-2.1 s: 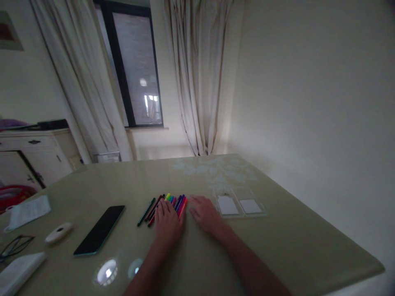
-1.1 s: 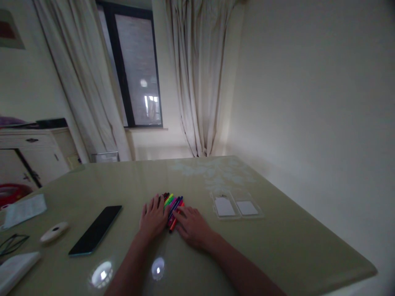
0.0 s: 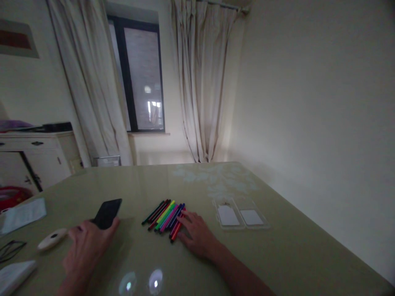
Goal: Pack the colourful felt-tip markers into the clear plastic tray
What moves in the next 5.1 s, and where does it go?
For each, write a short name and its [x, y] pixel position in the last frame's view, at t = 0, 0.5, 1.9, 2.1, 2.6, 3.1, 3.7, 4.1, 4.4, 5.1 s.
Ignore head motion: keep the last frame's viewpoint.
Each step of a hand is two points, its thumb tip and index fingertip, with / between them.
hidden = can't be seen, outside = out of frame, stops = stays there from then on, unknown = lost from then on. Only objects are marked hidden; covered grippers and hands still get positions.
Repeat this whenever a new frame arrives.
black smartphone: [104, 220] [98, 213] [99, 212] [100, 211] [104, 224] [102, 233] stops
orange-red marker: [177, 229] [177, 229] [177, 229] [177, 229] [177, 229] [182, 220] [168, 217] [171, 220] [174, 224] [181, 232]
pink-purple marker: [169, 218] [169, 218] [169, 218] [169, 218] [169, 218] [174, 214] [167, 215] [162, 216] [158, 216] [158, 216]
bright green marker: [165, 215] [165, 215] [165, 215] [165, 215] [165, 215] [171, 209] [162, 211] [156, 212] stops
neon yellow marker: [165, 213] [165, 213] [165, 213] [165, 213] [165, 213] [170, 207] [161, 205] [158, 208] stops
dark green marker: [153, 213] [153, 213] [153, 213] [153, 213] [153, 213] [153, 213] [148, 206] stops
left hand: [116, 218]/[94, 221] [117, 208]/[81, 210] [116, 211]/[76, 207] [117, 210]/[81, 206] [118, 220]/[97, 230] [178, 220]/[168, 208] [175, 214]/[170, 199] [174, 219]/[173, 218] [186, 220]/[190, 217] [190, 229]/[190, 231]

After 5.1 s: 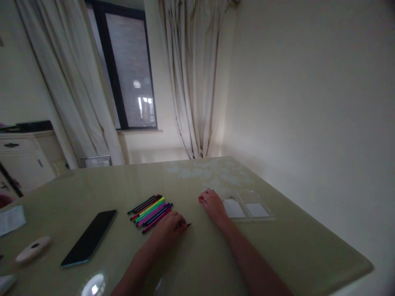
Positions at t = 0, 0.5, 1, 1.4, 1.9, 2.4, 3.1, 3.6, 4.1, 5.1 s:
dark magenta marker: hidden [163, 215] [169, 224] [175, 232] stops
dark violet marker: hidden hidden hidden [163, 213] [168, 215] [178, 212] [172, 228] stops
dark blue marker: hidden hidden hidden hidden hidden hidden [158, 213] [171, 213] [157, 212] [172, 225]
pink-purple marker: [152, 215] [152, 215] [152, 215] [152, 215] [152, 215] [152, 215] hidden hidden hidden [175, 212]
dark magenta marker cap: hidden hidden [210, 193] [203, 204] [206, 203] [206, 203] [206, 203] [206, 203] [206, 203] hidden
left hand: [186, 226]/[186, 228] [162, 216]/[161, 219] [172, 210]/[170, 213] [182, 225]/[181, 227] [166, 215]/[167, 215] [176, 212]/[181, 211] [168, 214]/[170, 215] [173, 214]/[175, 214] [162, 209]/[163, 209] [174, 212]/[174, 214]
right hand: [201, 200]/[199, 201] [198, 202]/[194, 200] [207, 194]/[203, 195] [203, 203]/[202, 205] [206, 201]/[204, 201] [193, 204]/[188, 205] [208, 204]/[205, 204] [184, 215]/[180, 205] [211, 192]/[208, 192] [191, 209]/[189, 204]

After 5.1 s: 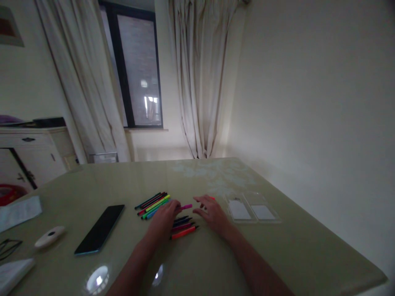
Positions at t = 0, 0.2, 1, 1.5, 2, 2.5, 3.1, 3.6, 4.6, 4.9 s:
pink-purple marker: [180, 209] [184, 208] [183, 209] [169, 208] [174, 219] stops
light blue marker: [158, 210] [158, 210] hidden hidden [159, 208] [162, 210] [176, 211] [170, 215] hidden hidden
bright green marker: [156, 209] [156, 209] [156, 209] [156, 209] [156, 209] [156, 209] [156, 209] [156, 209] [178, 208] [180, 213]
pink-purple marker cap: hidden hidden hidden [208, 195] [209, 202] [207, 205] hidden hidden hidden hidden
light blue marker cap: hidden hidden hidden hidden hidden hidden [194, 206] [203, 200] stops
left hand: [179, 208]/[179, 210] [184, 210]/[185, 210] [186, 209]/[179, 214] [172, 207]/[172, 210] [162, 206]/[163, 208] [161, 208]/[160, 209] [180, 209]/[179, 213] [173, 213]/[175, 213] [176, 209]/[178, 207] [183, 214]/[184, 215]
right hand: [196, 207]/[194, 202] [193, 208]/[191, 209] [189, 211]/[187, 211] [210, 196]/[206, 196] [210, 207]/[209, 207] [204, 205]/[202, 204] [194, 207]/[192, 208] [204, 201]/[201, 200] [189, 209]/[186, 202] [190, 208]/[188, 211]

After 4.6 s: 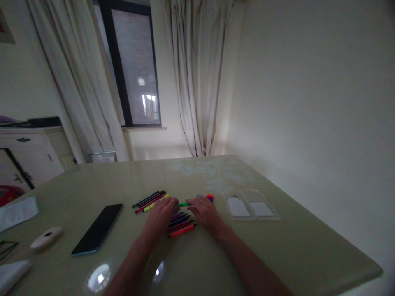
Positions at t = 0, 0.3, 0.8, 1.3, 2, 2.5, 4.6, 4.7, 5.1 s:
bright green marker: [177, 206] [179, 211] [180, 211] [168, 206] [166, 215] stops
neon yellow marker: [157, 203] [157, 203] [157, 203] [157, 203] [157, 204] [181, 206] hidden [163, 212] [163, 212]
crimson marker: [150, 204] [150, 204] [150, 204] [150, 204] [150, 204] [150, 204] [169, 210] [156, 204] [158, 212]
bright green marker cap: hidden hidden hidden [202, 191] [200, 201] hidden hidden [200, 201] [200, 201]
crimson marker cap: hidden hidden hidden hidden hidden hidden [194, 200] [205, 190] [198, 201]
left hand: [175, 207]/[177, 206] [182, 212]/[183, 213] [185, 218]/[186, 214] [170, 207]/[178, 198] [154, 206]/[155, 204] [180, 209]/[186, 207] [171, 207]/[172, 210] [161, 200]/[161, 203] [162, 206]/[161, 209]
right hand: [188, 207]/[185, 200] [189, 206]/[187, 209] [190, 207]/[188, 210] [203, 192]/[202, 192] [202, 200]/[201, 200] [190, 205]/[186, 207] [198, 201]/[191, 199] [205, 195]/[199, 192] [199, 201]/[197, 201]

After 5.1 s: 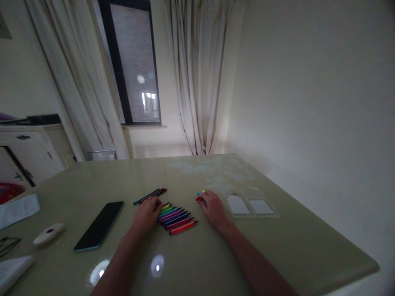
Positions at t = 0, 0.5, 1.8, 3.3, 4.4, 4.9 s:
black marker: [154, 197] [154, 197] [183, 203] hidden [160, 208] [160, 208]
brown marker: [153, 195] [153, 195] [153, 195] [172, 195] [158, 205] [158, 205]
dark green marker: [146, 197] [146, 197] [146, 197] [146, 197] [147, 197] [176, 198]
left hand: [163, 203]/[161, 207] [151, 203]/[150, 200] [181, 205]/[182, 204] [164, 197]/[166, 197] [144, 199]/[145, 196] [169, 199]/[172, 198]
right hand: [200, 199]/[198, 199] [201, 200]/[199, 201] [191, 203]/[189, 202] [193, 199]/[192, 190] [205, 204]/[206, 204] [195, 201]/[194, 195]

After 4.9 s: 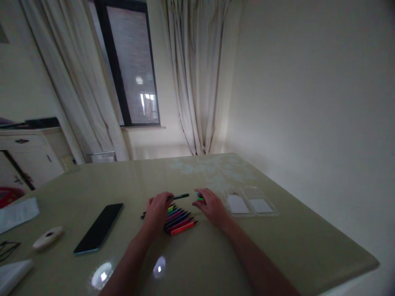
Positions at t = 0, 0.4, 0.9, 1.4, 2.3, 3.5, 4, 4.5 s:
orange-red marker: [184, 228] [184, 228] [184, 228] [185, 227] [178, 218] [176, 216] [177, 218] [177, 201]
dark magenta marker: [181, 224] [181, 224] [181, 224] [182, 223] [176, 215] stops
dark green marker: [175, 198] [170, 201] [151, 207] [151, 209] [151, 203] [150, 201] stops
orange-red marker cap: [210, 194] [210, 194] [210, 194] [210, 194] [210, 194] [210, 194] [210, 194] [196, 195]
dark green marker cap: hidden [198, 196] [203, 200] [202, 204] hidden [200, 205] stops
left hand: [168, 199]/[171, 199] [169, 200]/[170, 204] [152, 202]/[153, 203] [184, 227]/[172, 201] [182, 217]/[170, 197] [179, 216]/[174, 208] [181, 216]/[176, 217] [178, 201]/[179, 202]
right hand: [194, 201]/[194, 196] [200, 196]/[196, 196] [202, 201]/[201, 200] [199, 205]/[199, 204] [199, 205]/[201, 201] [212, 194]/[209, 194] [216, 194]/[212, 193] [199, 195]/[198, 195]

